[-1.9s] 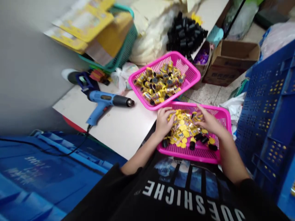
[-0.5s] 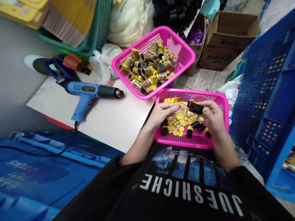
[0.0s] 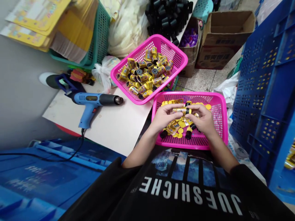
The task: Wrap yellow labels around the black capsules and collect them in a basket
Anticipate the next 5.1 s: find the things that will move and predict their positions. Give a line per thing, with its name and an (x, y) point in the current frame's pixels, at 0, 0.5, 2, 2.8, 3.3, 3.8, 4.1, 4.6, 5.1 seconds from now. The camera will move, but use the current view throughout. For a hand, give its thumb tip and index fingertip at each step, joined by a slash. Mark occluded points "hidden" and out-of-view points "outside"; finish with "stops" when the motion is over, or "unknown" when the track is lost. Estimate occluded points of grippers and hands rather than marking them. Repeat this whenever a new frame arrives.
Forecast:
yellow label sleeve: hidden hidden hidden (174, 105) (154, 102) (164, 104) (165, 107) (169, 107) (174, 107)
left hand: (184, 115)/(184, 106) (192, 121)/(190, 111) (162, 107)/(165, 105) (171, 105)/(167, 107) (152, 100)/(152, 97) (161, 105)/(164, 101) (163, 103)/(167, 101) (178, 112)/(176, 102) (181, 110)/(180, 103)
right hand: (185, 115)/(187, 109) (195, 110)/(181, 106) (183, 109)/(184, 110) (178, 109)/(176, 104) (164, 123)/(158, 122) (175, 107)/(178, 100) (178, 108)/(178, 101) (181, 106)/(175, 100) (188, 98)/(177, 100)

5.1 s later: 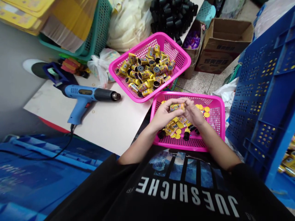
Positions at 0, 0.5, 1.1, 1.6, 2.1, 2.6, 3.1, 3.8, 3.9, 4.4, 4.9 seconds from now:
yellow label sleeve: hidden hidden hidden (176, 106) (162, 104) (170, 106) (175, 105) (176, 105) (176, 105) (175, 108) (175, 111)
black capsule with yellow cap: hidden hidden hidden hidden hidden (183, 105) (188, 111) (186, 103) (185, 104) (180, 108) (179, 111)
left hand: (184, 111)/(183, 103) (151, 83)/(146, 74) (165, 96)/(168, 95) (176, 110)/(175, 101) (162, 102)/(160, 99) (167, 103)/(167, 102) (173, 102)/(174, 101) (173, 102)/(174, 100) (174, 102)/(175, 100) (183, 110)/(182, 103) (185, 116)/(183, 106)
right hand: (191, 99)/(179, 100) (166, 131)/(158, 124) (187, 116)/(186, 116) (179, 102)/(181, 108) (168, 127)/(166, 123) (186, 108)/(189, 99) (179, 103)/(181, 110) (189, 104)/(192, 97) (189, 105)/(193, 97) (186, 101)/(177, 100) (183, 107)/(175, 104)

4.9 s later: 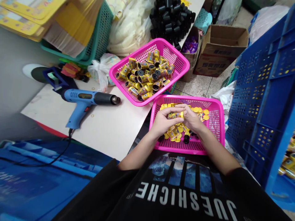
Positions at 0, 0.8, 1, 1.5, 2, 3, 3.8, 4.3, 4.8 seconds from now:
yellow label sleeve: (175, 115) (145, 84) (145, 84) hidden hidden hidden hidden hidden hidden
black capsule with yellow cap: (178, 115) (146, 84) (146, 84) hidden hidden hidden hidden hidden hidden
yellow label sleeve: hidden hidden hidden (167, 110) (169, 109) (164, 111) (173, 116) (178, 117) hidden
left hand: (185, 120)/(182, 110) (158, 93)/(153, 81) (170, 106)/(170, 103) (169, 114)/(170, 107) (168, 111)/(166, 110) (162, 109)/(162, 108) (179, 119)/(178, 110) (186, 123)/(185, 114) unknown
right hand: (182, 111)/(174, 108) (189, 111)/(189, 111) (179, 120)/(178, 118) (167, 114)/(169, 114) (172, 105)/(173, 106) (175, 125)/(177, 115) (179, 120)/(178, 108) (187, 112)/(177, 110) (206, 116)/(204, 115)

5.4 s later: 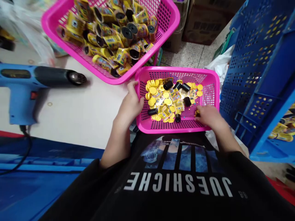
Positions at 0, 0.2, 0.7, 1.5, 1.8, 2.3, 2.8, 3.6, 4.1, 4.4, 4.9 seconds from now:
black capsule with yellow cap: (198, 114) (197, 114) (192, 97) (196, 103) (195, 95) (189, 97) (189, 97) (179, 93) (180, 91) (179, 91) (176, 94)
yellow label sleeve: hidden hidden hidden (171, 96) (178, 84) (171, 96) (170, 95) (167, 95) (168, 89) (164, 89) (166, 95)
left hand: (143, 99)/(138, 82) (142, 97)/(137, 85) (160, 105)/(163, 105) (168, 104)/(166, 106) (174, 95)/(169, 85) (172, 110)/(178, 83) (167, 92)/(163, 87) (169, 90)/(165, 84) (169, 83)/(165, 76) (170, 82)/(169, 78) (176, 100)/(174, 90)
right hand: (196, 113)/(196, 109) (195, 115)/(191, 110) (190, 96)/(185, 92) (189, 86)/(180, 101) (181, 88)/(184, 97) (174, 101)/(176, 103) (183, 86)/(181, 91) (180, 97)/(180, 89) (179, 93)/(180, 89) (178, 96)/(180, 88) (175, 103)/(177, 93)

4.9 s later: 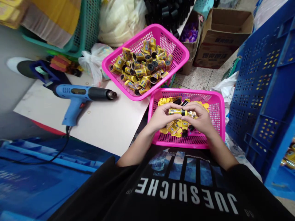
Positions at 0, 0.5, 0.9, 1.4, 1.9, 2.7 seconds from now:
black capsule with yellow cap: (181, 112) (181, 115) (181, 118) (183, 120) hidden hidden
yellow label sleeve: (175, 112) (178, 114) (178, 118) (179, 119) hidden hidden
black capsule with yellow cap: hidden hidden (194, 106) (193, 106) (192, 105) (200, 111)
left hand: (183, 116)/(181, 108) (187, 120)/(185, 110) (186, 125)/(185, 115) (189, 128)/(189, 118) (174, 105)/(174, 93) (169, 117)/(171, 112)
right hand: (182, 119)/(184, 110) (186, 111)/(177, 109) (186, 118)/(178, 112) (187, 121)/(179, 115) (192, 108)/(191, 105) (179, 114)/(179, 110)

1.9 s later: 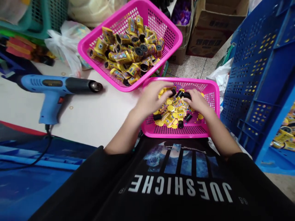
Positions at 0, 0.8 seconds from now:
black capsule with yellow cap: (187, 96) (195, 101)
left hand: (168, 95)/(167, 82) (164, 109)/(165, 104)
right hand: (187, 99)/(186, 96) (174, 105)/(174, 101)

